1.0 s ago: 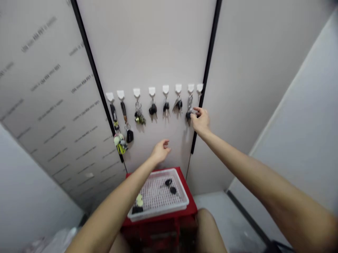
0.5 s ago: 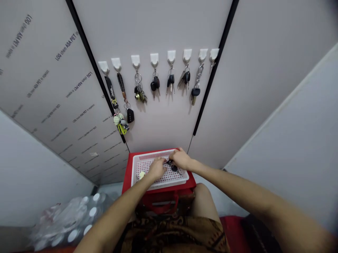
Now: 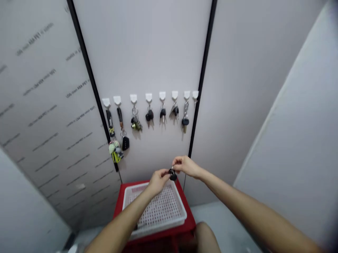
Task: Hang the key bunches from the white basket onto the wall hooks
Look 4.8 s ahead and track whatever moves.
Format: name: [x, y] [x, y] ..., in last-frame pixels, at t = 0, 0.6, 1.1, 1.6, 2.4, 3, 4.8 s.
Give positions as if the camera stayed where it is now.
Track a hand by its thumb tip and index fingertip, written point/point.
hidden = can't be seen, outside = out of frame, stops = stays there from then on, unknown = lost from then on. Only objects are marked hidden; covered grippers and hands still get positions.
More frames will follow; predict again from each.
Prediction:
black-headed key bunch on ring: [172, 174] [197, 109] [195, 111] stops
lanyard key bunch with green charms and neon tag: [114, 146] [114, 146] [114, 146] [114, 146] [111, 146] [108, 147] [152, 190]
black car fob with brown strap: [124, 137] [124, 137] [124, 137] hidden hidden [118, 133] hidden
key bunch with round black heads: [149, 116] [149, 116] [149, 116] [149, 116] [149, 116] hidden [151, 106]
left hand: [171, 174]/[175, 173] [196, 122]/[197, 119] [174, 138]/[175, 135] [139, 125]/[118, 105] unknown
right hand: [173, 168]/[174, 167] [202, 102]/[205, 102] [200, 108]/[201, 106] [157, 132]/[162, 107] [132, 121]/[135, 115] [126, 109]/[128, 115] [164, 176]/[162, 176]

